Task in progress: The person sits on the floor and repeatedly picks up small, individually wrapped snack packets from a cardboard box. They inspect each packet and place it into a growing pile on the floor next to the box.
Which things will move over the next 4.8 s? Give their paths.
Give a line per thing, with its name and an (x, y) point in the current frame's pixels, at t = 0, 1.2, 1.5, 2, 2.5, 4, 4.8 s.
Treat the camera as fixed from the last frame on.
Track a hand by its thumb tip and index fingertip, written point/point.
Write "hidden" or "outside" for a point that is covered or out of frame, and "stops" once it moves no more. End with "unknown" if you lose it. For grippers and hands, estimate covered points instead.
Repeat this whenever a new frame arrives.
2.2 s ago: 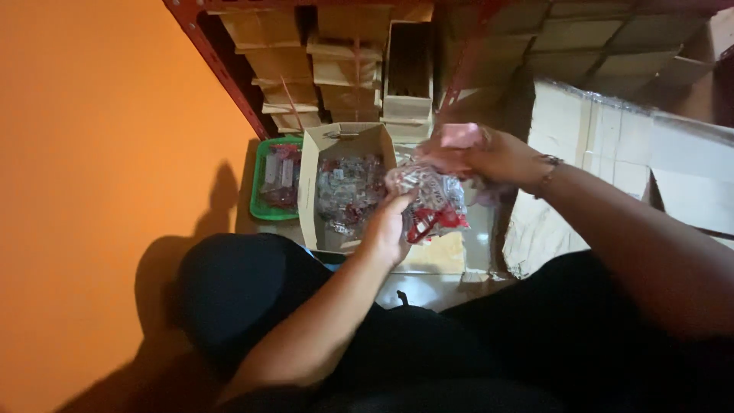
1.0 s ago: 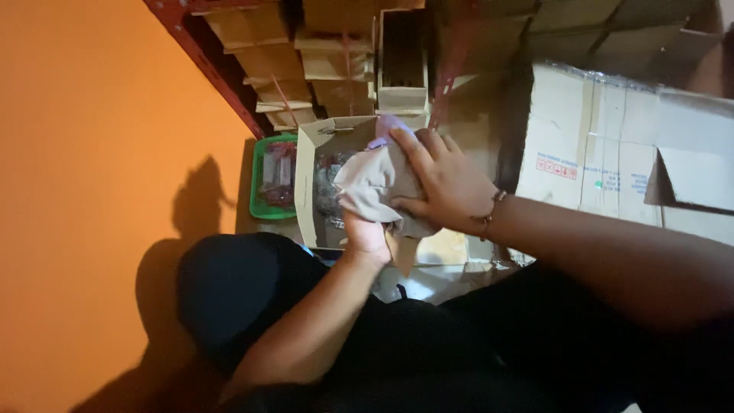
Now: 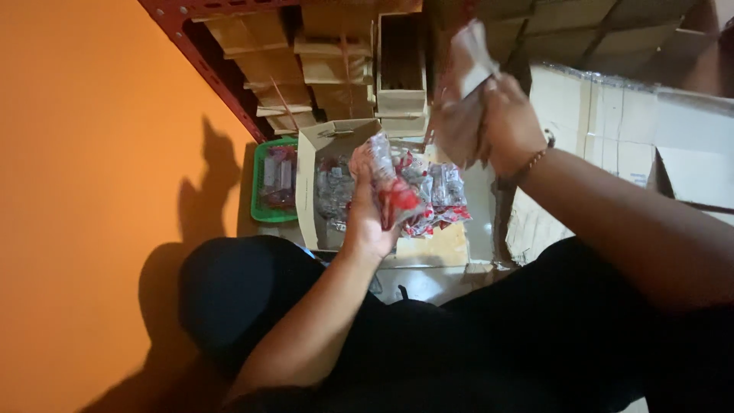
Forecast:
purple, pink and beige cloth: (464, 98) (366, 204) (388, 214) (375, 142) (362, 231) (462, 198) (486, 173)
clear packet with red and white print: (387, 184) (391, 175) (392, 173) (386, 207) (393, 177) (404, 168) (455, 179)
left hand: (360, 164)/(377, 149) (364, 182)/(390, 144) (354, 159)/(420, 141) (356, 163)/(373, 164) (404, 195)/(400, 157) (382, 172)/(380, 162) (379, 204)/(370, 209)
right hand: (490, 87)/(475, 80) (396, 230)/(361, 213) (416, 243)/(376, 229) (400, 180)/(399, 145) (389, 249)/(349, 225) (414, 193)/(439, 193) (481, 166)/(472, 167)

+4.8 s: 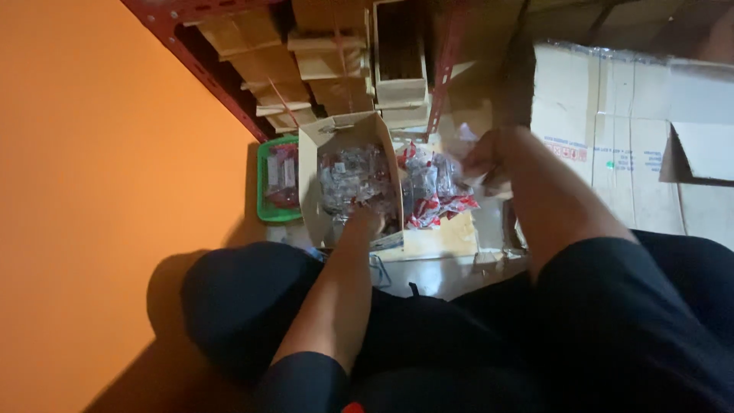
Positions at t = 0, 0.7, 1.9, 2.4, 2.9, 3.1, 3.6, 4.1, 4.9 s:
purple, pink and beige cloth: (482, 166) (468, 195) (493, 166) (487, 164) (442, 131) (413, 146) (388, 175) (412, 154) (364, 104)
clear packet with red and white print: (450, 174) (441, 160) (459, 159) stops
clear packet with red-orange header: hidden hidden hidden hidden (373, 142) (377, 107) (364, 134) (361, 160) (345, 174)
left hand: (376, 202)/(366, 207) (371, 209)/(360, 194) (366, 182)/(361, 175) (364, 185)/(366, 189) (367, 155)/(370, 144) (363, 141)/(370, 116) (365, 138)/(327, 109) (354, 151)/(357, 151) (329, 147)/(352, 136)
right hand: (476, 160)/(468, 161) (444, 199)/(446, 178) (535, 145)/(521, 151) (531, 145)/(515, 153) (456, 118)/(459, 94) (385, 144)/(380, 76) (363, 134)/(350, 129) (382, 138)/(380, 114) (350, 145)/(310, 131)

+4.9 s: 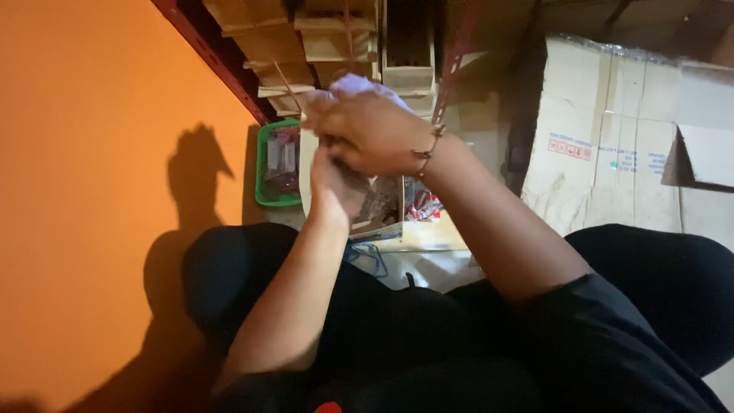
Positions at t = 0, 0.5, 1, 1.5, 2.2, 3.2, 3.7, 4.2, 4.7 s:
purple, pink and beige cloth: (361, 98) (329, 93) (321, 95) (310, 142) (297, 113) (287, 125) (332, 91) (281, 144) (300, 155)
clear packet with red-orange header: (344, 166) (342, 163) (339, 159) (339, 107) hidden hidden (326, 140) hidden hidden
left hand: (328, 138)/(352, 128) (326, 132)/(355, 120) (323, 133)/(352, 114) (266, 146)/(301, 103) (305, 115)/(340, 98) (291, 108)/(332, 96) (291, 124)/(326, 108) (291, 139)/(318, 106) (315, 143)/(347, 132)
right hand: (345, 139)/(305, 123) (320, 158)/(291, 146) (331, 116)/(316, 68) (305, 217)/(266, 198) (307, 139)/(298, 70) (309, 155)/(268, 118) (336, 119)/(340, 106) (299, 149)/(272, 125) (333, 158)/(306, 143)

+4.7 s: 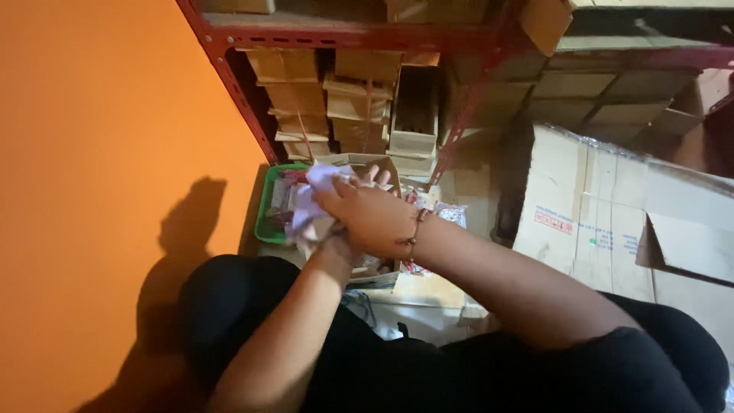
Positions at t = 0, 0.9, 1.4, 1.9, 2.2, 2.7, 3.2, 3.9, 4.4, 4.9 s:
purple, pink and beige cloth: (318, 203) (447, 163) (443, 177) (444, 176) (405, 197) (371, 227) (365, 234) (431, 242) (495, 253) (458, 245)
clear packet with red-orange header: hidden (400, 204) (401, 211) (403, 208) (387, 226) hidden hidden (383, 222) (445, 230) (439, 216)
left hand: (330, 193)/(361, 186) (366, 188)/(403, 197) (393, 203)/(396, 198) (384, 201)/(389, 204) (359, 186)/(387, 188) (356, 188)/(397, 189) (352, 207)/(402, 192) (352, 196)/(370, 201) (421, 235)/(416, 232) (402, 280)/(383, 273)
right hand: (349, 210)/(325, 193) (422, 169)/(414, 186) (408, 228)/(428, 229) (416, 213)/(428, 216) (408, 244)/(395, 233) (409, 232)/(361, 216) (406, 270)/(370, 224) (405, 255)/(412, 224) (487, 245)/(502, 243) (460, 252)/(452, 230)

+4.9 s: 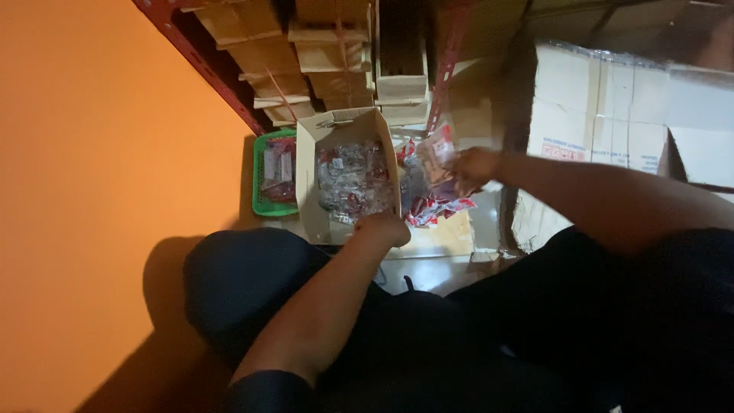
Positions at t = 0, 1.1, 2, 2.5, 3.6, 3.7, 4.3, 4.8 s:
purple, pink and beige cloth: (459, 186) (427, 209) (446, 175) (453, 170) (436, 140) (430, 133) (402, 160) (462, 196)
clear packet with red-orange header: (436, 158) (412, 193) (413, 188) (413, 188) (413, 188) (413, 188) hidden hidden
clear packet with orange label: hidden hidden hidden hidden (361, 172) (368, 162) (370, 185) (391, 188)
left hand: (404, 230)/(384, 225) (361, 214)/(355, 217) (370, 215)/(360, 219) (380, 222)/(385, 222) (368, 174)/(359, 171) (365, 162)/(364, 164) (357, 168)/(363, 163) (388, 173)/(388, 176)
right hand: (462, 193)/(452, 171) (412, 200)/(409, 187) (438, 170)/(441, 160) (445, 163)/(450, 157) (447, 118)/(456, 125) (430, 118)/(448, 118) (386, 160)/(396, 157) (478, 187)/(474, 175)

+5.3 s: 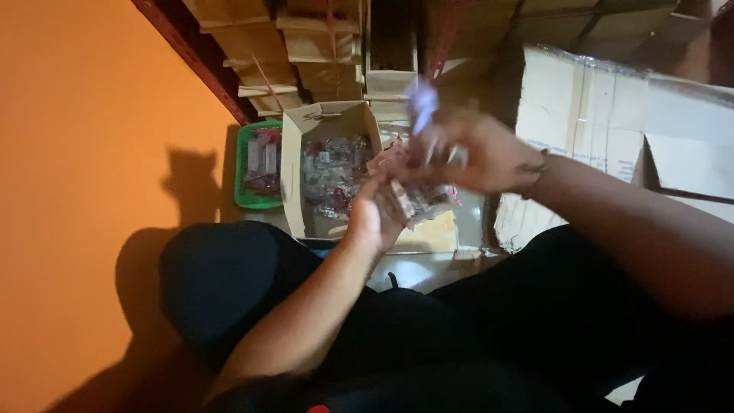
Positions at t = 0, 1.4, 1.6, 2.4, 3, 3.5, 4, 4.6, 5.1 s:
purple, pink and beige cloth: (430, 126) (386, 199) (395, 212) (411, 148) (422, 128) (427, 138) (431, 123) (411, 131) (408, 142)
clear packet with orange label: (411, 189) (401, 170) (396, 173) (389, 184) (390, 179) (398, 180) (412, 177) (400, 173) (407, 178)
left hand: (385, 165)/(398, 155) (339, 172)/(379, 167) (344, 164)/(383, 179) (403, 187)/(391, 168) (361, 165)/(377, 149) (392, 153)/(403, 141) (411, 164)/(406, 150) (391, 166)/(383, 161) (396, 166)/(398, 150)
right hand: (422, 178)/(422, 160) (399, 237)/(366, 205) (419, 250)/(390, 239) (414, 163)/(421, 164) (436, 114)/(404, 125) (398, 181)/(417, 173) (411, 144)/(418, 147) (404, 166)/(411, 147) (406, 171)/(414, 140)

